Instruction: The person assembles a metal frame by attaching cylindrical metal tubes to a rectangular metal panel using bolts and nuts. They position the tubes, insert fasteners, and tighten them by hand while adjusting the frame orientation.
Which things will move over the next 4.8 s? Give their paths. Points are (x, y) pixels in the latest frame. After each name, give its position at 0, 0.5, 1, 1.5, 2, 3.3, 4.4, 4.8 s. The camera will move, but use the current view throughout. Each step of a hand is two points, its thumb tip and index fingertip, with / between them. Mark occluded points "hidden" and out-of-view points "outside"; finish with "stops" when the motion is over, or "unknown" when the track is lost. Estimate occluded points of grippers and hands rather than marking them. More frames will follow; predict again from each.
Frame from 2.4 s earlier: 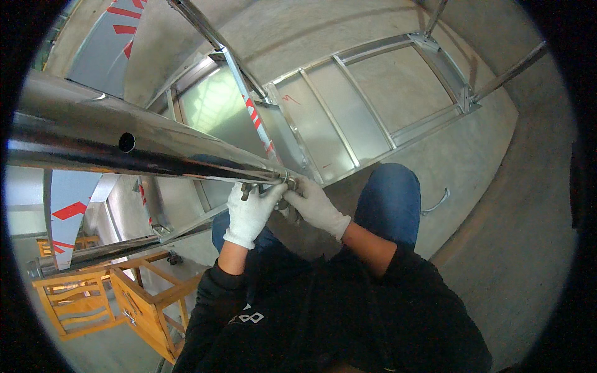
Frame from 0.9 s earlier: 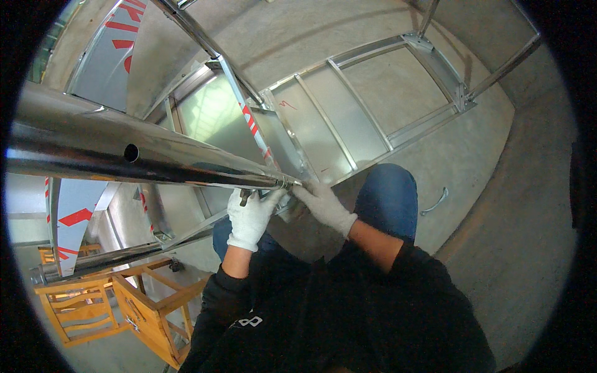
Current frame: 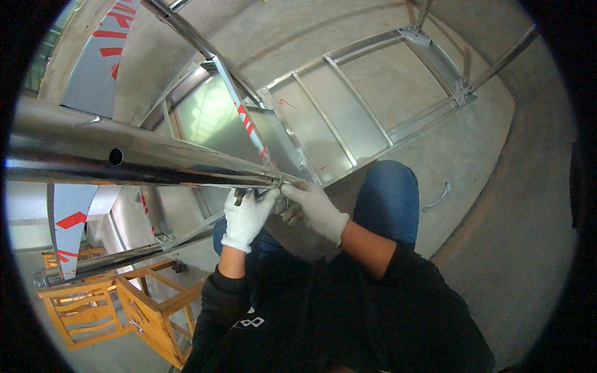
right hand: (284, 188)/(276, 193) (281, 188)/(275, 195) (284, 191)/(287, 185) (283, 187)/(280, 186) (285, 183)/(274, 186) (281, 190)/(280, 185) (279, 196)/(280, 198) (293, 182)/(294, 179)

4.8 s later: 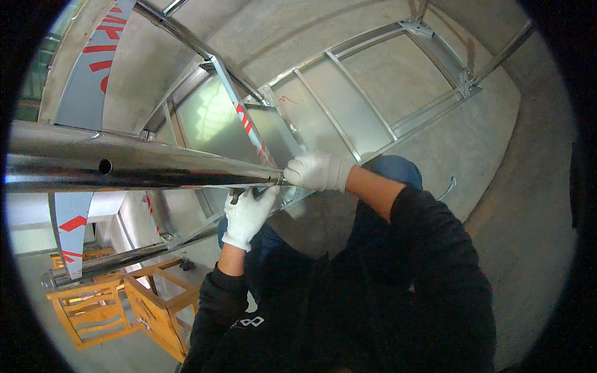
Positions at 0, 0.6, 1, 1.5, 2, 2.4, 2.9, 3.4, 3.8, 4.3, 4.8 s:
dark open-end wrench: (237, 194) (239, 190) hidden hidden hidden hidden hidden (250, 171) (263, 173) (262, 169) (244, 147)
silver hex key: (285, 179) (288, 177) (295, 179) (299, 177) (298, 176) (297, 176) (295, 172) (306, 171) (314, 174) (321, 175) (327, 177)
left hand: (277, 189)/(258, 186) (273, 191)/(262, 184) (262, 182)/(260, 179) (261, 174)/(262, 168) (261, 173)/(262, 164) (260, 180)/(262, 171) (260, 181)/(258, 173) (260, 180)/(261, 170) (258, 185)/(264, 171) (263, 178)/(268, 163) (259, 171)/(261, 157)
right hand: (294, 180)/(295, 177) (297, 178)/(297, 177) (301, 179)/(297, 174) (304, 178)/(302, 174) (301, 180)/(297, 172) (300, 182)/(293, 174) (303, 180)/(295, 171) (306, 175)/(302, 168) (317, 177)/(312, 172) (323, 179)/(321, 173) (327, 182)/(326, 175)

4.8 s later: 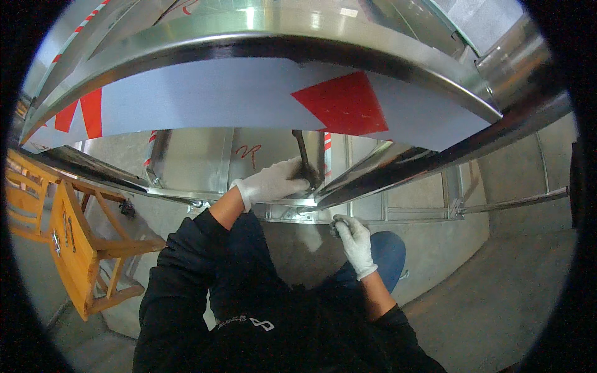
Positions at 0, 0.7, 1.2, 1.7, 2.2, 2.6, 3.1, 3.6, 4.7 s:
dark open-end wrench: (303, 154) (308, 190) (310, 188) (323, 170) (296, 174) (301, 179) (297, 151) (318, 161) (312, 184)
left hand: (305, 184)/(309, 172) (305, 193)/(315, 182) (303, 193)/(316, 184) (309, 188)/(315, 178) (282, 173)/(295, 172) (289, 179)/(306, 172) (302, 154)/(306, 144) (315, 179)/(318, 167) (304, 191)/(309, 181)

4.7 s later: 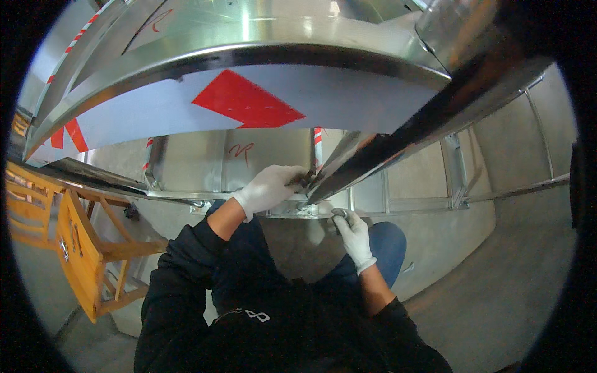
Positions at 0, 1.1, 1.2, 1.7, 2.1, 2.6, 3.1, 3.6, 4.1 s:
silver hex key: (337, 214) (311, 216) (311, 217) (309, 217) (306, 213) (311, 207) (312, 207) (313, 211) (317, 209)
left hand: (299, 186)/(303, 176) (285, 192)/(288, 183) (282, 190)/(287, 180) (279, 190)/(284, 179) (281, 191)/(285, 178) (281, 192)/(284, 177) (274, 191)/(276, 176) (280, 192)/(284, 177) (284, 193)/(287, 177)
right hand: (337, 219)/(334, 211) (315, 207)/(301, 208) (315, 207)/(301, 207) (313, 208)/(299, 210) (307, 207)/(295, 209) (306, 207)/(295, 210) (306, 206)/(293, 208) (312, 210)/(294, 207) (314, 210)/(301, 210)

